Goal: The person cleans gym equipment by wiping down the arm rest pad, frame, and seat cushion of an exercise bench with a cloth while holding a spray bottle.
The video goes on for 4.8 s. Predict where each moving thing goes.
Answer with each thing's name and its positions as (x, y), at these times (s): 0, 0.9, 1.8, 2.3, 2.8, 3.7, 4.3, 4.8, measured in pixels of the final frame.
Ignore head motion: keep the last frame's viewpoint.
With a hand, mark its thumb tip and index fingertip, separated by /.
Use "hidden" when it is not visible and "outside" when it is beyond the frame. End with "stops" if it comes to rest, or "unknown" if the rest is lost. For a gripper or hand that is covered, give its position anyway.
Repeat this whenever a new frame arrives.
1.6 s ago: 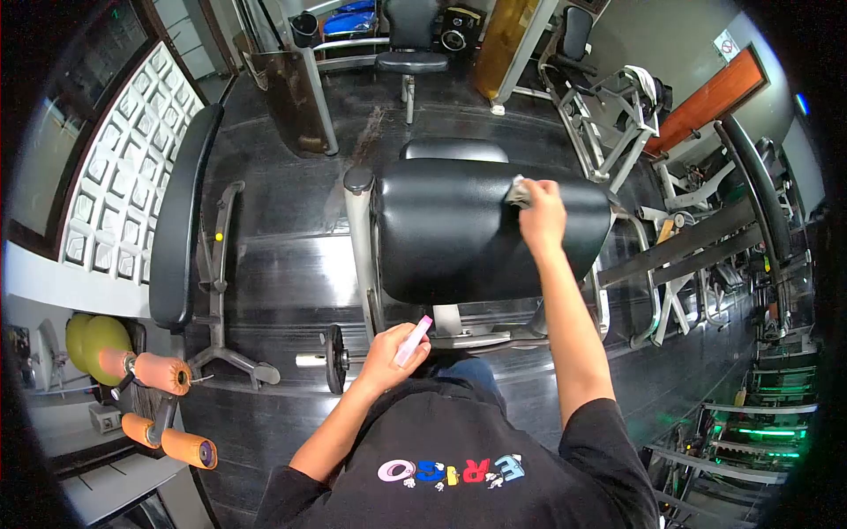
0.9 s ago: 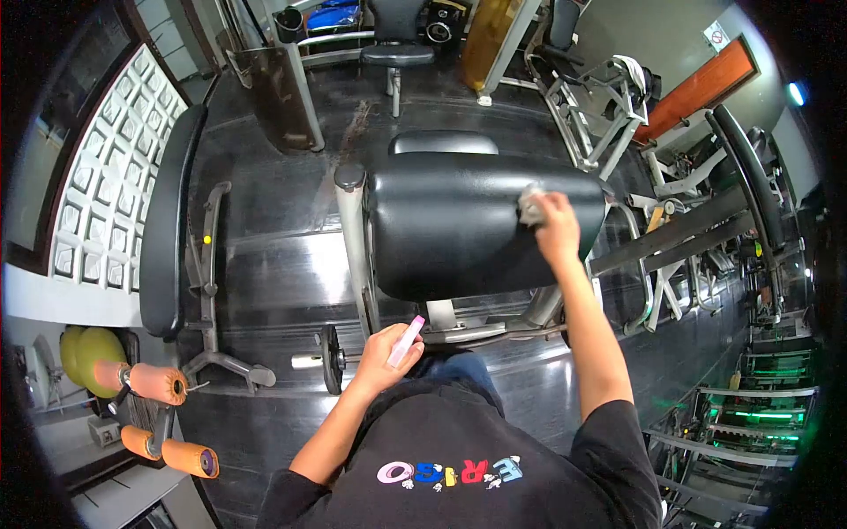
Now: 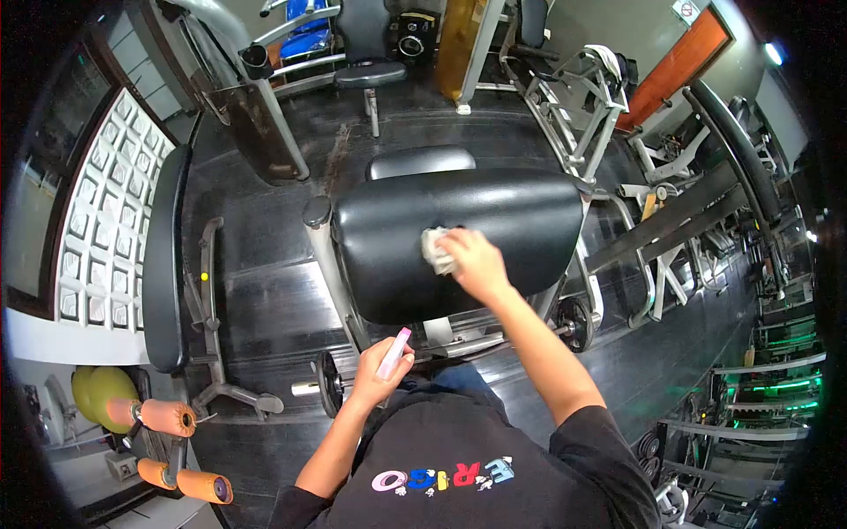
crumpled gray cloth: (437, 250) (422, 220) (428, 220) (414, 210) (416, 180) (416, 189) (488, 185) (450, 246)
spray bottle with pink nozzle: (393, 357) (413, 354) (434, 327) (409, 349) (381, 375) (389, 371) (405, 356) (411, 362)
left hand: (411, 359)/(407, 354) (430, 345)/(428, 342) (449, 318)/(446, 315) (425, 341)/(421, 339) (397, 367)/(394, 364) (405, 362)/(401, 359) (424, 346)/(419, 342) (428, 356)/(424, 352)
right hand: (462, 254)/(446, 236) (444, 220)/(431, 207) (450, 225)/(436, 211) (430, 211)/(417, 197) (432, 182)/(415, 173) (433, 190)/(417, 184) (487, 202)/(473, 194) (468, 243)/(455, 238)

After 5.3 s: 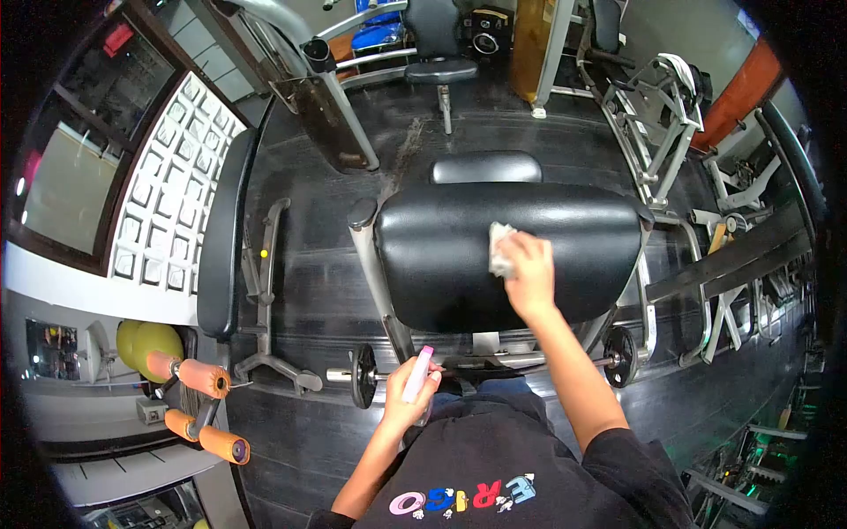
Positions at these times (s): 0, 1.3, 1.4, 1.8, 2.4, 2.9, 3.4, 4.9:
crumpled gray cloth: (502, 250) (499, 267) (495, 278) (504, 278) (545, 291) (550, 283) (540, 296) (474, 283)
spray bottle with pink nozzle: (418, 378) (423, 365) (424, 362) (429, 364) (440, 377) (456, 380) (456, 407) (392, 435)
left hand: (437, 376)/(436, 371) (442, 364)/(442, 360) (443, 361)/(443, 357) (448, 362)/(447, 358) (457, 378)/(452, 374) (473, 381)/(467, 378) (474, 401)/(469, 399) (409, 436)/(406, 432)
right hand: (508, 274)/(494, 250) (512, 288)/(499, 264) (513, 293)/(498, 269) (524, 292)/(511, 269) (558, 309)/(549, 285) (553, 303)/(556, 275) (546, 310)/(544, 288) (492, 304)/(484, 287)

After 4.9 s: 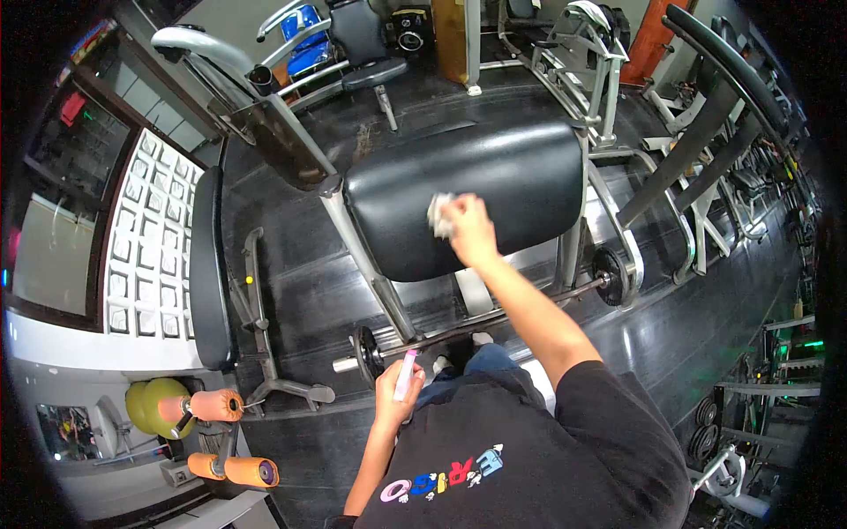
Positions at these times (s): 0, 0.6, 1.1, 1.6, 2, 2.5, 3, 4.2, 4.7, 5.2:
crumpled gray cloth: (441, 214) (459, 252) (449, 263) (442, 271) (459, 229) (506, 282) (487, 276) (479, 202) (560, 242) (511, 166)
spray bottle with pink nozzle: (405, 378) (405, 370) (411, 358) (420, 361) (428, 358) (438, 353) (418, 311) (378, 270) (372, 244) (335, 213)
left hand: (421, 374)/(417, 372) (420, 361)/(417, 359) (428, 351)/(423, 349) (436, 353)/(430, 351) (442, 349)/(436, 348) (452, 343)/(448, 343) (426, 294)/(426, 296) (392, 265)/(388, 269) (386, 237)/(385, 240) (351, 190)/(354, 179)
right hand: (462, 230)/(450, 214) (475, 257)/(461, 242) (470, 267)/(451, 255) (455, 275)/(445, 272) (473, 242)/(458, 232) (518, 288)/(502, 280) (503, 285)/(487, 271) (484, 207)/(485, 188) (559, 244)/(566, 227) (517, 171)/(511, 150)

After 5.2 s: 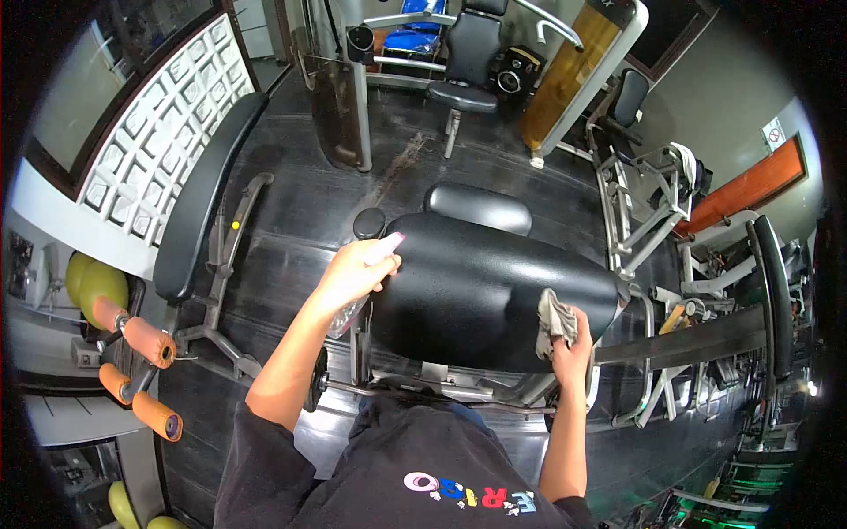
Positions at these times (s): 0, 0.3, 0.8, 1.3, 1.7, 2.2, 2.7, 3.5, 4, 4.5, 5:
crumpled gray cloth: (553, 323) (518, 288) (465, 247) (462, 255) (443, 242) (442, 236) (445, 223) (419, 250) (446, 244) (453, 278) (420, 296)
spray bottle with pink nozzle: (364, 275) (364, 295) (387, 338) (391, 322) (383, 326) (384, 324) (384, 324) (384, 324) (380, 326) stops
left hand: (394, 263)/(401, 247) (390, 283)/(391, 280) (406, 327)/(404, 325) (415, 311)/(416, 310) (402, 319)/(401, 316) (402, 315)/(398, 316) (402, 313)/(399, 314) (400, 314)/(398, 312) (395, 314)/(398, 310) (395, 314)/(398, 311) (394, 327)/(397, 322)
right hand: (555, 330)/(563, 308) (527, 301)/(527, 269) (482, 264)/(469, 242) (481, 265)/(466, 244) (464, 252)/(448, 231) (456, 245)/(439, 224) (454, 230)/(437, 215) (435, 252)/(414, 242) (455, 255)/(440, 240) (470, 290)/(455, 262) (440, 312)/(429, 270)

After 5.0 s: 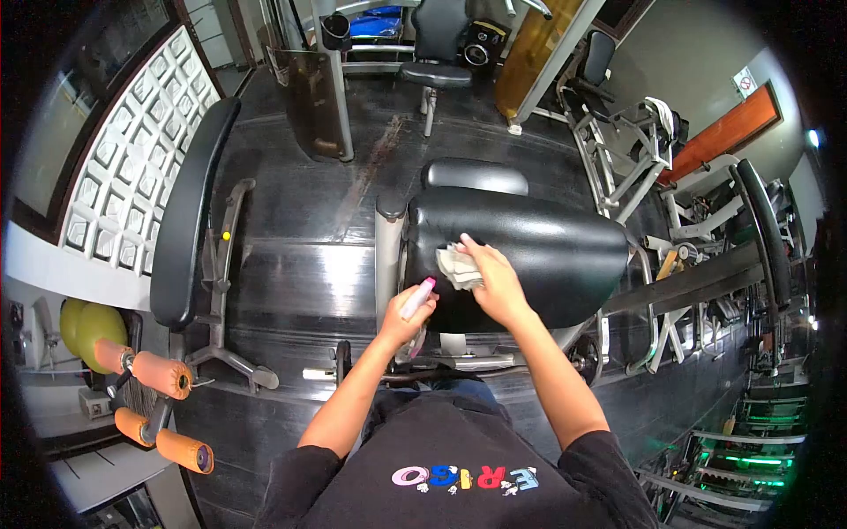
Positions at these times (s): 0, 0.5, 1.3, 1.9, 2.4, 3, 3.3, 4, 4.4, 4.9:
crumpled gray cloth: (458, 266) (428, 233) (491, 278) (471, 320) (452, 337) (455, 336) (471, 281) (438, 372) (432, 236) (396, 293)
spray bottle with pink nozzle: (416, 309) (410, 325) (413, 328) (396, 339) (394, 349) (403, 362) (397, 380) (390, 450) (372, 444) (280, 429)
left hand: (433, 302)/(433, 298) (425, 326)/(424, 318) (428, 327)/(423, 321) (410, 339)/(406, 334) (409, 348)/(403, 344) (417, 362)/(413, 357) (413, 378)/(408, 374) (403, 446)/(398, 444) (386, 441)/(382, 437) (293, 430)/(290, 426)
right hand: (478, 279)/(465, 239) (449, 244)/(436, 227) (510, 290)/(504, 260) (487, 330)/(481, 305) (470, 347)/(459, 322) (474, 345)/(467, 324) (481, 301)/(478, 273) (449, 374)/(444, 356) (446, 265)/(448, 237) (411, 312)/(402, 287)

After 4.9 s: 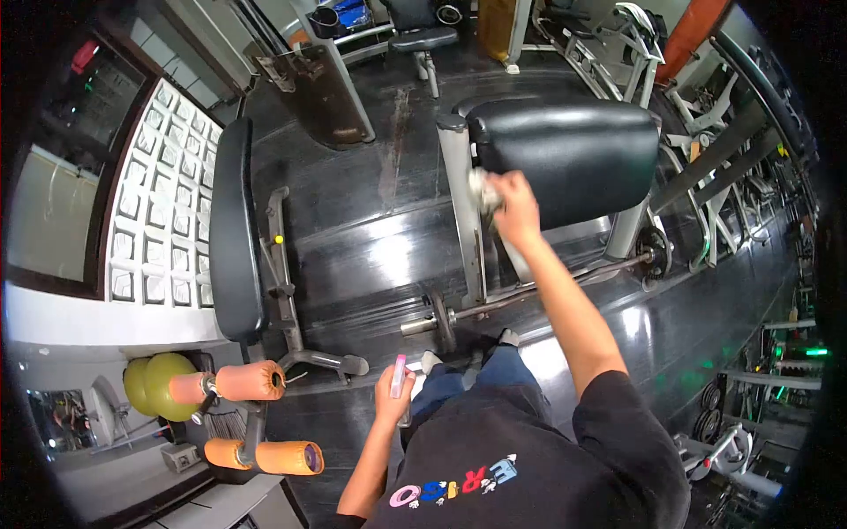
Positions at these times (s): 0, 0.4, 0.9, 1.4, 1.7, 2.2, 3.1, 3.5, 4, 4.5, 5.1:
crumpled gray cloth: (484, 192) (485, 241) (486, 159) (588, 159) (554, 201) (518, 96) (529, 270) (486, 304) (469, 274) (442, 322) (443, 318)
spray bottle with pink nozzle: (398, 380) (409, 344) (420, 333) (450, 331) (518, 298) (528, 301) (372, 311) (381, 301) (371, 310) (356, 221) (370, 212)
left hand: (413, 375)/(409, 373) (425, 342)/(419, 336) (438, 332)/(432, 329) (466, 329)/(460, 326) (533, 296)/(527, 294) (541, 294)/(534, 292) (388, 306)/(384, 307) (395, 305)/(392, 300) (385, 311)/(383, 308) (373, 218)/(378, 216) (388, 200)/(402, 192)
right hand: (502, 206)/(489, 183) (495, 256)/(493, 243) (500, 179)/(490, 158) (594, 178)/(593, 157) (561, 214)/(557, 196) (531, 120)/(525, 103) (534, 267)/(531, 255) (502, 287)/(488, 294) (484, 254)/(477, 274) (458, 311)/(450, 313) (458, 312)/(454, 309)

